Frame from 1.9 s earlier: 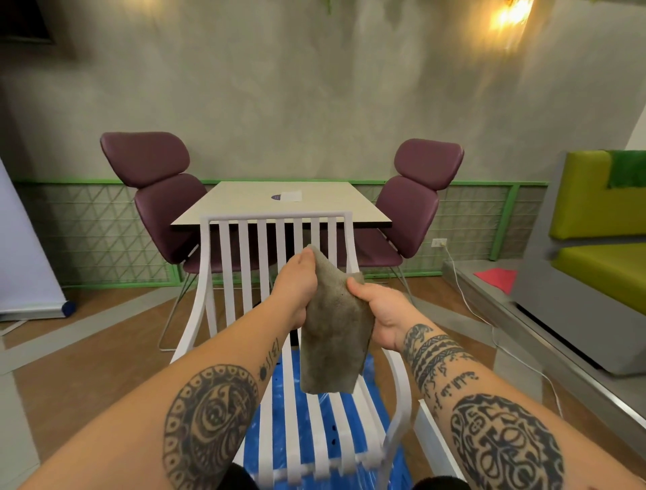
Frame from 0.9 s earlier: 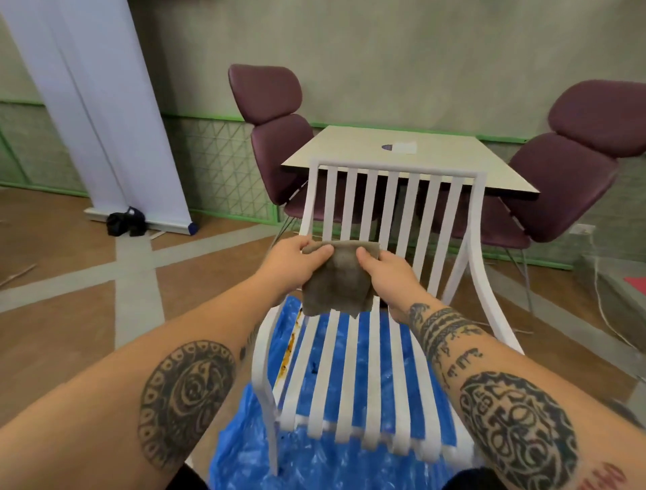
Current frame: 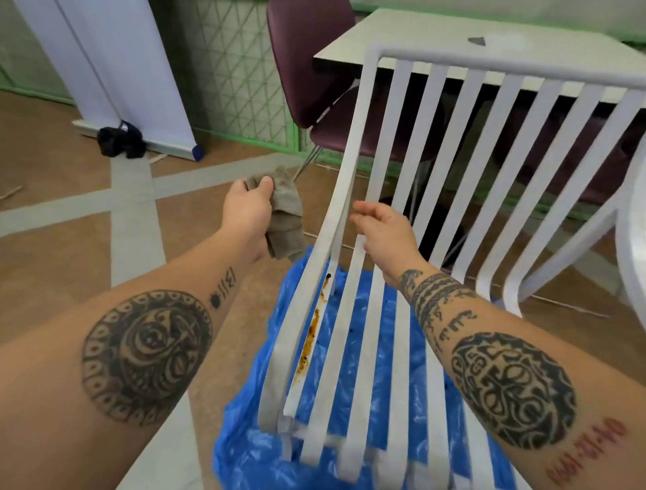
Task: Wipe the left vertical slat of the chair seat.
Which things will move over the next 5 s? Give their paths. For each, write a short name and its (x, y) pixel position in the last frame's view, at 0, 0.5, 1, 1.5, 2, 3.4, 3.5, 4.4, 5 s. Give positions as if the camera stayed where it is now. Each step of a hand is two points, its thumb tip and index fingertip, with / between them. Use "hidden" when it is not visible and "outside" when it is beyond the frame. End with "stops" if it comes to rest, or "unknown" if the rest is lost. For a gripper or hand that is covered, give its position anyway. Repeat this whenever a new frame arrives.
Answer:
gray cleaning cloth: (283, 214) (309, 257) (324, 281) (328, 281) (320, 289) (314, 293) (315, 291) (318, 297) (324, 260)
right hand: (358, 214)/(353, 204) (339, 273)/(366, 263) (346, 274)/(366, 262) stops

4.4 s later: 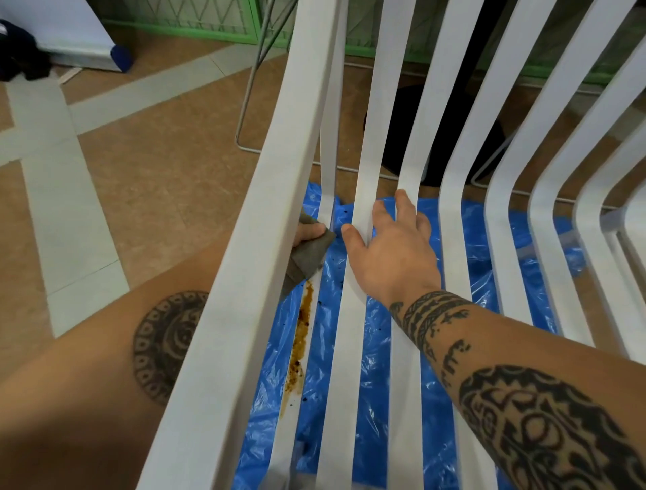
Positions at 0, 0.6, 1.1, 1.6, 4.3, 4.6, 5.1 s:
gray cleaning cloth: (307, 257) (310, 197) (300, 272) (327, 195) (289, 344) (283, 365) (291, 367)
left hand: (322, 225)/(309, 230) (311, 189)/(306, 194) (307, 248)/(309, 245) (325, 199)/(327, 201) (299, 323)/(318, 312) (301, 338)/(310, 331) (304, 354)/(285, 335)
right hand: (349, 223)/(381, 197) (349, 222)/(381, 197) (348, 222)/(380, 197) (350, 223)/(382, 198) (352, 228)/(373, 216) (352, 230)/(370, 225) (345, 287)/(375, 251)

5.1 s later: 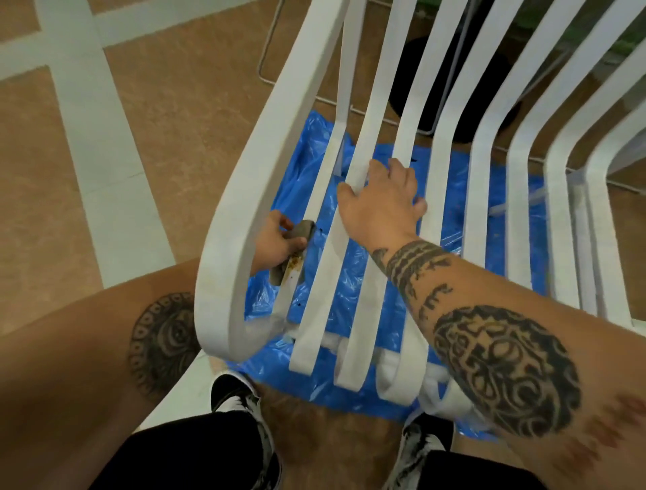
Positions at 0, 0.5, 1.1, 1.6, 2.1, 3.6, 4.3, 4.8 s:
gray cleaning cloth: (294, 251) (300, 258) (301, 251) (291, 270) (299, 250) (283, 295) (308, 239) (323, 178)
left hand: (306, 239)/(292, 228) (308, 247)/(291, 243) (300, 243)/(289, 241) (296, 274)/(280, 270) (309, 251)/(290, 242) (299, 278)/(279, 300) (316, 241)/(299, 234) (341, 162)/(320, 165)
right hand: (344, 183)/(373, 163) (337, 230)/(361, 211) (338, 229)/(361, 213) (336, 230)/(360, 215) (338, 229)/(361, 215) (338, 229)/(361, 215) (338, 228)/(357, 216) (338, 231)/(355, 220)

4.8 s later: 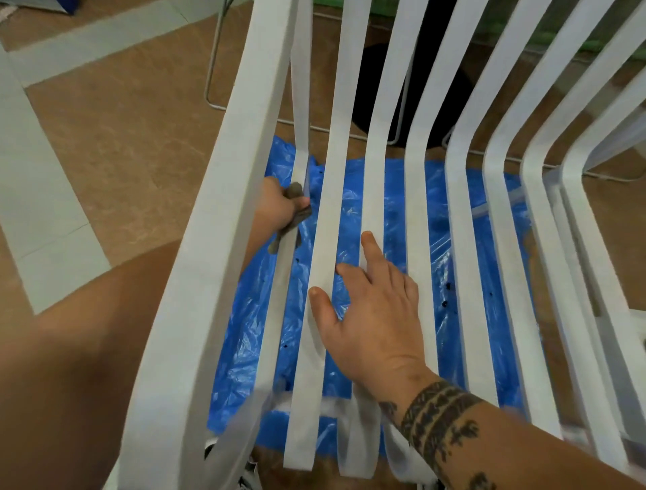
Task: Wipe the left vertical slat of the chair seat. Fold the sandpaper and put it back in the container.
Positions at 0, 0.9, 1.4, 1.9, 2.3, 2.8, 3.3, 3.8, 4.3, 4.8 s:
gray cleaning cloth: (291, 215) (276, 300) (266, 355) (234, 320) outside hidden hidden hidden hidden hidden
left hand: (308, 196)/(286, 202) (292, 290)/(268, 292) (276, 368)/(259, 376) (210, 295)/(208, 283) unknown
right hand: (317, 290)/(334, 267) (317, 289)/(338, 263) (317, 287)/(353, 238) (341, 313)/(370, 250) (478, 360)/(472, 260) unknown

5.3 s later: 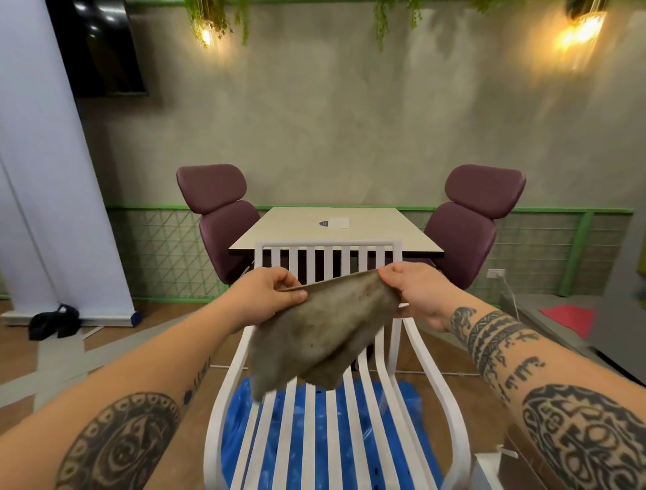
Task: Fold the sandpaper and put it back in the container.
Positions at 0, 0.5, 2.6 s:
gray cleaning cloth: (321, 329) (327, 330) (544, 463)
left hand: (309, 294)/(301, 294) (275, 276)/(299, 306) (489, 443)/(479, 446)
right hand: (380, 267)/(369, 280) (395, 250)/(367, 279) (566, 424)/(566, 435)

